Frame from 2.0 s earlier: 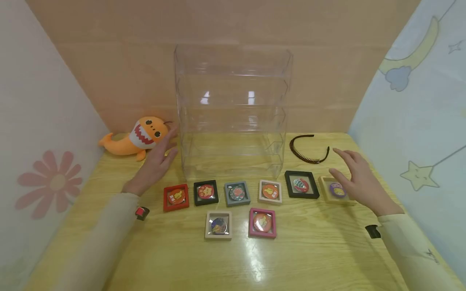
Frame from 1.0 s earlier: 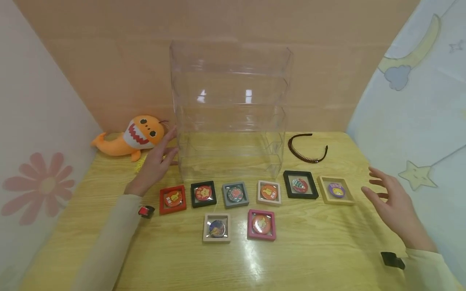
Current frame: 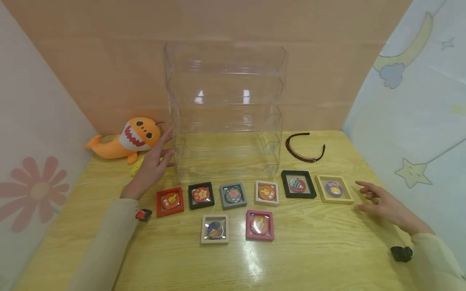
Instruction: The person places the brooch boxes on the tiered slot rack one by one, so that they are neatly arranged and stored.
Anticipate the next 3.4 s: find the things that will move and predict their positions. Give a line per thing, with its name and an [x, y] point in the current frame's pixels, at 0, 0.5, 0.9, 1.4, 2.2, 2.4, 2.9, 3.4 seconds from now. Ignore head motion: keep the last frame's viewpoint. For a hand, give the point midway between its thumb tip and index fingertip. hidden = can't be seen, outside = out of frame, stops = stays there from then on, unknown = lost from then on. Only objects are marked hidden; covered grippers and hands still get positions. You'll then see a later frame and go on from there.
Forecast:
yellow brooch box with purple badge: [334, 189] [334, 189] [334, 189] [337, 190] [346, 195] [345, 192] [329, 184] [311, 182]
right hand: [362, 195] [351, 189] [350, 190] [353, 192] [365, 191] [366, 187] [355, 182] [337, 182]

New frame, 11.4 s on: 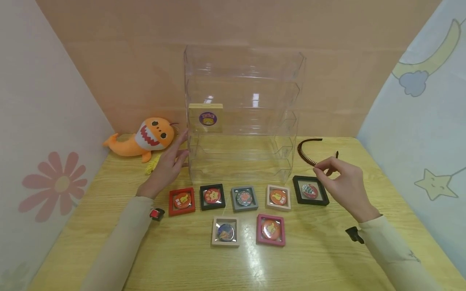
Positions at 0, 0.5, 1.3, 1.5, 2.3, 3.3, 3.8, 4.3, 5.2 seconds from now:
large black brooch box with red and green badge: [311, 191] [311, 191] [311, 191] [311, 191] [311, 190] [310, 191] [314, 191] [317, 192] [322, 183]
right hand: [321, 171] [340, 185] [348, 194] [345, 195] [331, 194] [328, 193] [333, 194] [339, 189] [347, 182]

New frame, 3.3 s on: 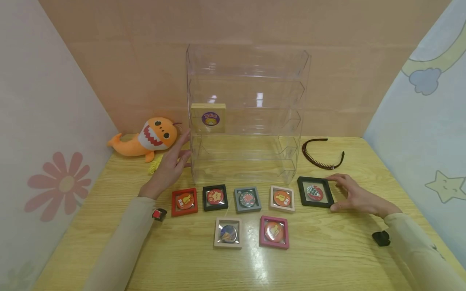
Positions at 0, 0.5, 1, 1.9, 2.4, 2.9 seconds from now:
large black brooch box with red and green badge: [315, 192] [319, 192] [322, 194] [327, 184] [323, 177] [307, 166]
right hand: [334, 194] [339, 196] [345, 190] [354, 184] [351, 177] [335, 166]

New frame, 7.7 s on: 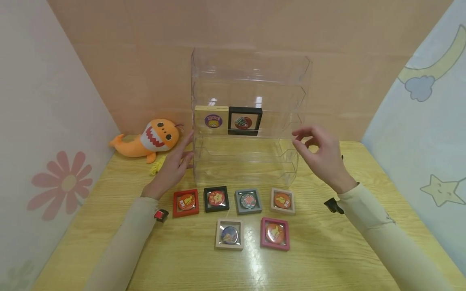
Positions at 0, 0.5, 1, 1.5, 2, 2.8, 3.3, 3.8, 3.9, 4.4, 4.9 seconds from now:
right hand: [299, 138] [308, 162] [315, 181] [312, 194] [311, 201] [301, 205] [296, 204] [296, 203] [296, 203] [301, 204] [304, 198]

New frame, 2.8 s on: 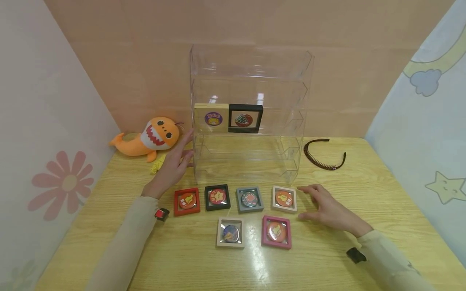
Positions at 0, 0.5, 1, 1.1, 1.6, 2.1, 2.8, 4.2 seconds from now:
white brooch box with orange badge: [284, 199] [284, 198] [284, 198] [285, 198] [290, 198] [290, 197] [288, 186] [240, 154]
right hand: [303, 204] [298, 202] [298, 202] [298, 201] [303, 202] [306, 197] [304, 187] [254, 154]

